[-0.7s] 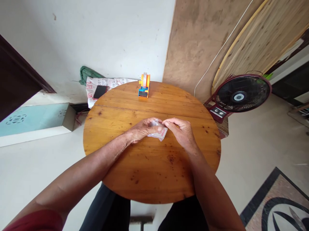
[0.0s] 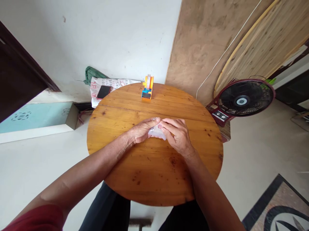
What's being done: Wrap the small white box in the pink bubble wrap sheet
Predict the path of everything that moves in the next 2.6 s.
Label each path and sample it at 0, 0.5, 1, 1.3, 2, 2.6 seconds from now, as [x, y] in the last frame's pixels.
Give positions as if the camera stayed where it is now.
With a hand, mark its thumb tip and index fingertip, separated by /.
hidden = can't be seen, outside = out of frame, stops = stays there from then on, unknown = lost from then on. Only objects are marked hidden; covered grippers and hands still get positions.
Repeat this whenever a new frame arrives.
small white box in pink bubble wrap: [157, 131] [158, 124] [157, 125] stops
left hand: [162, 119]/[164, 124] [159, 115]/[162, 116] [158, 114]/[162, 117] stops
right hand: [163, 128]/[158, 123] [170, 126]/[171, 113] [159, 131]/[161, 118] [159, 131]/[162, 119] [162, 133]/[161, 121] [163, 131]/[159, 122]

